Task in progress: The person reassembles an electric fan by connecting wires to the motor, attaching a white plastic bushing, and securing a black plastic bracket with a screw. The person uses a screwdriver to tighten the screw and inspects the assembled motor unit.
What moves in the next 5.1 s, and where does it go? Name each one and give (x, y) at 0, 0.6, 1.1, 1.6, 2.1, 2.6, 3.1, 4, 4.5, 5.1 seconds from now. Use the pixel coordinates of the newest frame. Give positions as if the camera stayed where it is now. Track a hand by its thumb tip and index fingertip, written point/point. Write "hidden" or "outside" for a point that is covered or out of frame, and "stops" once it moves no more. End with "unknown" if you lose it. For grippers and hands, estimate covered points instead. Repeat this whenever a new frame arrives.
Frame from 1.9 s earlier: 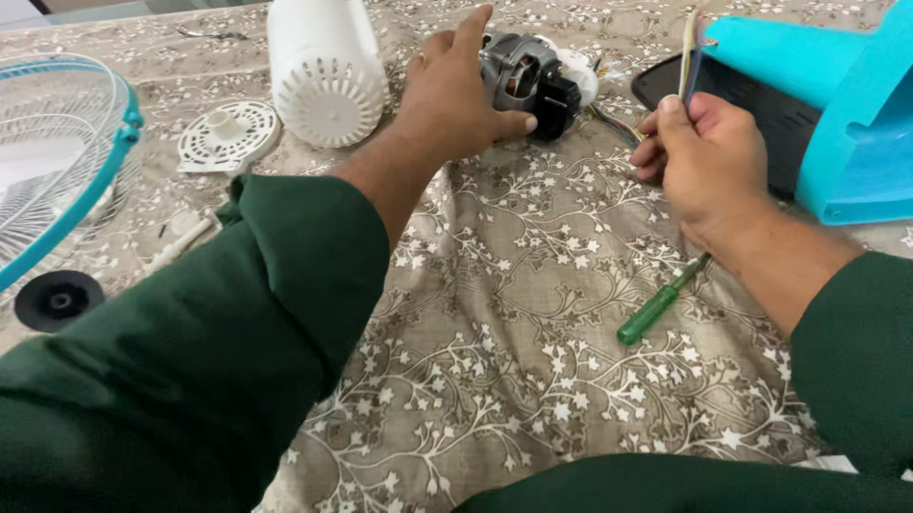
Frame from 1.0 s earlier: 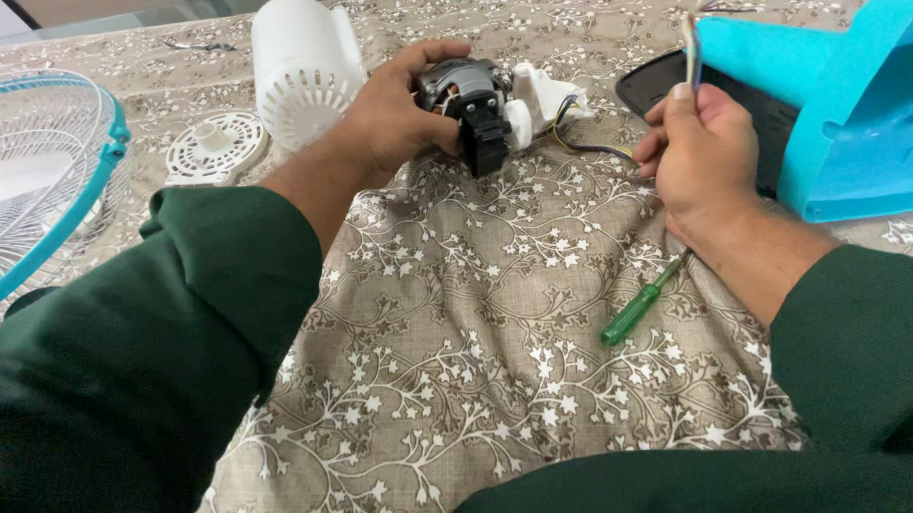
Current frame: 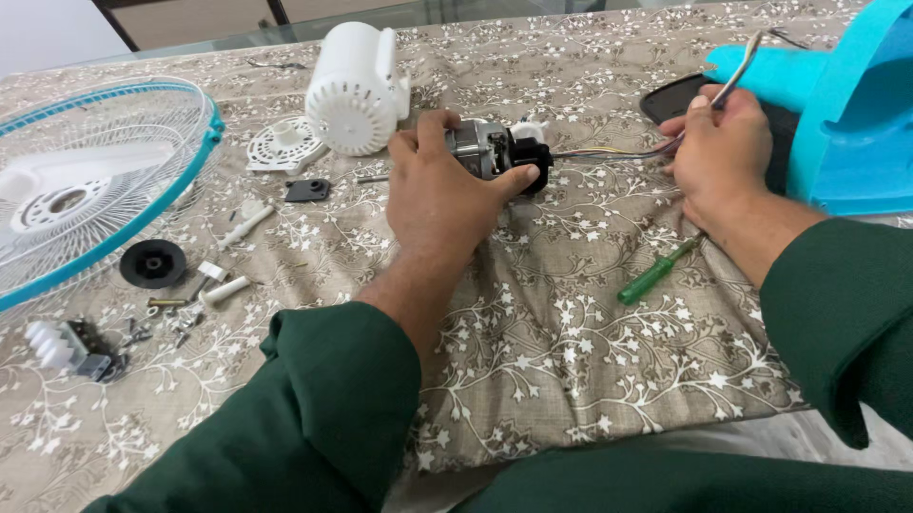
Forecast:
multicoloured motor wire bundle: (682, 137) (653, 173) (679, 171) stops
white plastic shaft pin: (247, 227) (247, 227) (247, 227) (247, 227) (256, 230) (266, 188) (317, 271) (515, 237) (494, 204) (480, 202)
round white plastic bushing: (250, 209) (250, 209) (250, 209) (250, 209) hidden hidden hidden (545, 276) (538, 212) (520, 217)
push-button switch block: (71, 349) (71, 349) (71, 349) (54, 361) (39, 359) (29, 367) (71, 361) stops
left hand: (531, 179)/(448, 124) (289, 285)/(275, 286) (35, 340)/outside (109, 358)/(16, 333) (99, 355)/(17, 332) (95, 357)/(13, 335) (53, 338)/outside (469, 219)/(492, 218) (450, 194)/(462, 201) (459, 203)/(464, 182)
right hand: (697, 96)/(698, 92) (660, 99)/(718, 77) (302, 292)/(304, 274) (265, 251)/(241, 212) (261, 238)/(270, 224) (254, 192)/(264, 178) (329, 274)/(329, 270) (541, 236)/(521, 240) (553, 208)/(540, 193) (538, 211)/(523, 197)

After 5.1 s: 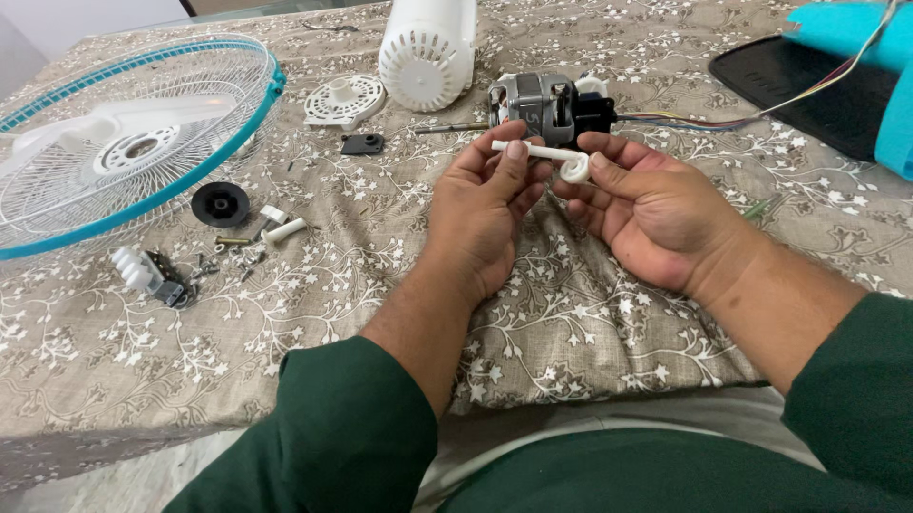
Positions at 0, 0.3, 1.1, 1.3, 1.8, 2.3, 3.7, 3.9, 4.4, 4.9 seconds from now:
white plastic shaft pin: (536, 150) (537, 154) (539, 175) (539, 177) (549, 182) (558, 181) (579, 171) (562, 183) (581, 166) (571, 160)
left hand: (517, 148)/(521, 128) (519, 149)/(523, 128) (544, 182)/(545, 163) (552, 178)/(549, 164) (549, 166)/(527, 152) (548, 172)/(527, 141) (564, 172)/(540, 158) (555, 165)/(535, 150) (574, 176)/(577, 144) (578, 185)/(566, 143)
right hand: (598, 158)/(582, 144) (597, 161)/(583, 149) (592, 171)/(581, 156) (591, 170)/(582, 157) (573, 190)/(573, 163) (576, 193)/(572, 161) (584, 175)/(576, 149) (574, 187)/(560, 165) (602, 151)/(598, 151) (592, 162)/(580, 148)

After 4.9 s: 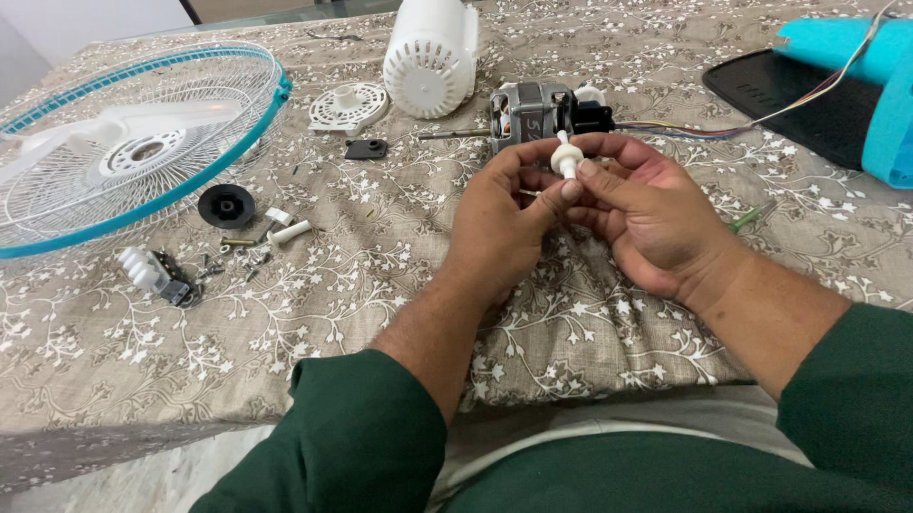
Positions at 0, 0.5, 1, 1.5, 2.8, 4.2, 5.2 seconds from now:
white plastic shaft pin: (568, 164) (585, 166) (591, 165) (592, 163) (590, 152) hidden (591, 152)
round white plastic bushing: (566, 158) (585, 160) (588, 156) (588, 153) (587, 146) hidden (587, 145)
push-button switch block: (155, 275) (155, 275) (155, 275) (155, 275) (155, 275) (128, 272) (132, 235)
left hand: (575, 188)/(563, 148) (588, 205)/(568, 159) (589, 195)/(581, 185) (589, 198)/(580, 189) (590, 206)/(578, 195) (194, 260)/(97, 239) (160, 233)/(126, 211)
right hand: (589, 165)/(577, 152) (599, 163)/(595, 155) (595, 149)/(596, 151) (595, 151)/(594, 161) (596, 149)/(589, 161) (482, 202)/(500, 196) (463, 259)/(481, 253)

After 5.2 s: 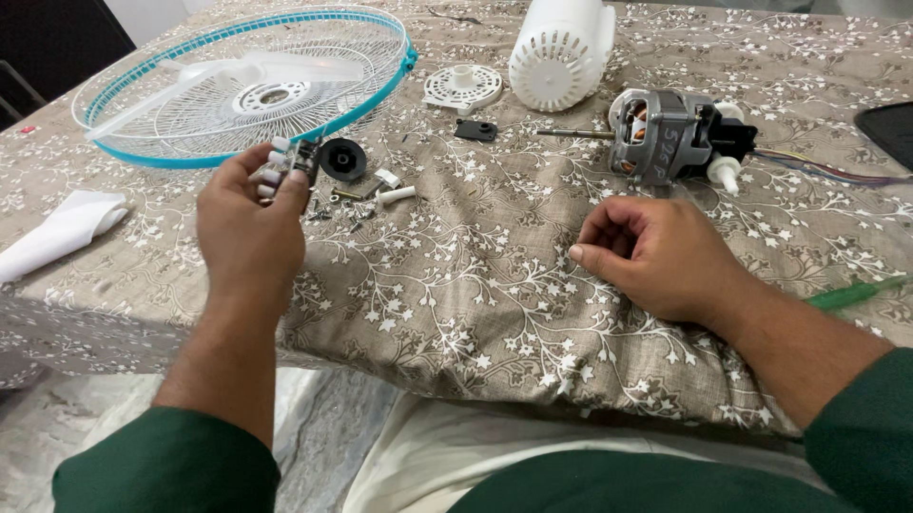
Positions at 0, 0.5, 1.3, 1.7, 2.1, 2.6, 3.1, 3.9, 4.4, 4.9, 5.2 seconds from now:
push-button switch block: (287, 168) (539, 197) (658, 201) (703, 224) (675, 214) (493, 181) (273, 218) (253, 200) (274, 214) stops
left hand: (302, 172)/(277, 147) (523, 203)/(528, 192) (638, 222)/(627, 188) (690, 213)/(689, 199) (661, 191)/(652, 192) (472, 161)/(449, 153) (267, 179)/(248, 174) (271, 194)/(230, 184) (273, 194)/(231, 178) (403, 197)/(388, 183) (572, 235)/(563, 188)
right hand: (573, 257)/(591, 255) (598, 225)/(598, 216) (658, 244)/(659, 206) (707, 253)/(673, 226) (705, 263)/(674, 246) (652, 274)/(648, 275) (548, 251)/(555, 214) (538, 269)/(539, 233) (627, 235)/(637, 221) (711, 203)/(732, 208) (699, 216)/(715, 217)

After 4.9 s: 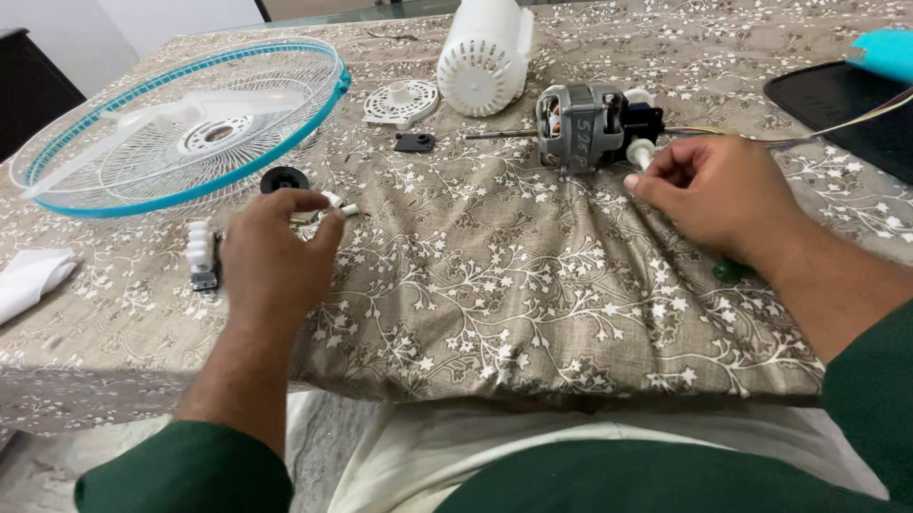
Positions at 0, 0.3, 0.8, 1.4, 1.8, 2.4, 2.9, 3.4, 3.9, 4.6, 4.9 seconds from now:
black plastic bracket plate: (414, 143) (414, 143) (414, 143) (419, 137) (422, 148) (426, 164) (462, 151) (625, 179) (631, 182) (650, 155) (647, 153)
left hand: (338, 218)/(323, 206) (502, 235)/(490, 191) (430, 149)/(428, 106) (418, 147)/(417, 133) (424, 140)/(431, 116) (425, 175)/(429, 150) (447, 138)/(454, 132) (620, 159)/(624, 154) (611, 185)/(617, 161) (615, 174)/(619, 156) (617, 177)/(620, 159)
right hand: (633, 189)/(655, 191) (624, 201)/(641, 201) (634, 184)/(658, 193) (649, 162)/(657, 184) (637, 173)/(664, 176) (627, 180)/(658, 168) (629, 188)/(662, 173) (655, 171)/(658, 177) (664, 179)/(650, 149) (671, 155)/(677, 146) (670, 150)/(673, 143)

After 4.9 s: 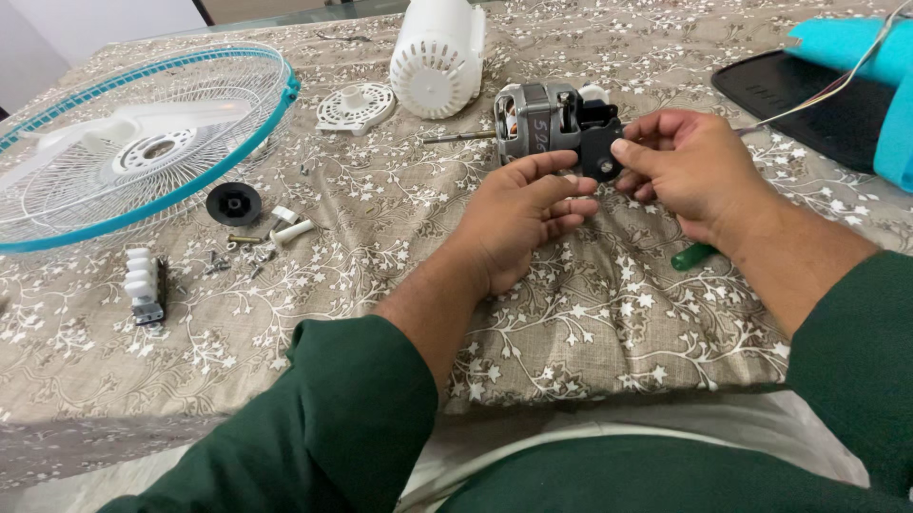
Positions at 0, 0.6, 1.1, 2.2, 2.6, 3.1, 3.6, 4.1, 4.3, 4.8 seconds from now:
black plastic bracket plate: (599, 152) (602, 142) (602, 136) (595, 129) (596, 129) (593, 128) (592, 126) (597, 124) (595, 125) (589, 129)
left hand: (570, 179)/(573, 160) (577, 184)/(576, 166) (560, 165)/(531, 73) (579, 159)/(540, 74) (571, 159)/(543, 77) (575, 152)/(539, 76) (570, 155)/(540, 77) (572, 155)/(544, 77) (571, 155)/(543, 76) (568, 174)/(541, 75)
right hand: (620, 149)/(623, 142) (620, 148)/(629, 145) (621, 144)/(630, 134) (614, 138)/(603, 99) (608, 146)/(601, 110) (613, 129)/(602, 112) (613, 99)/(609, 119) (615, 96)/(607, 121) (619, 107)/(611, 123) (610, 129)/(603, 125)

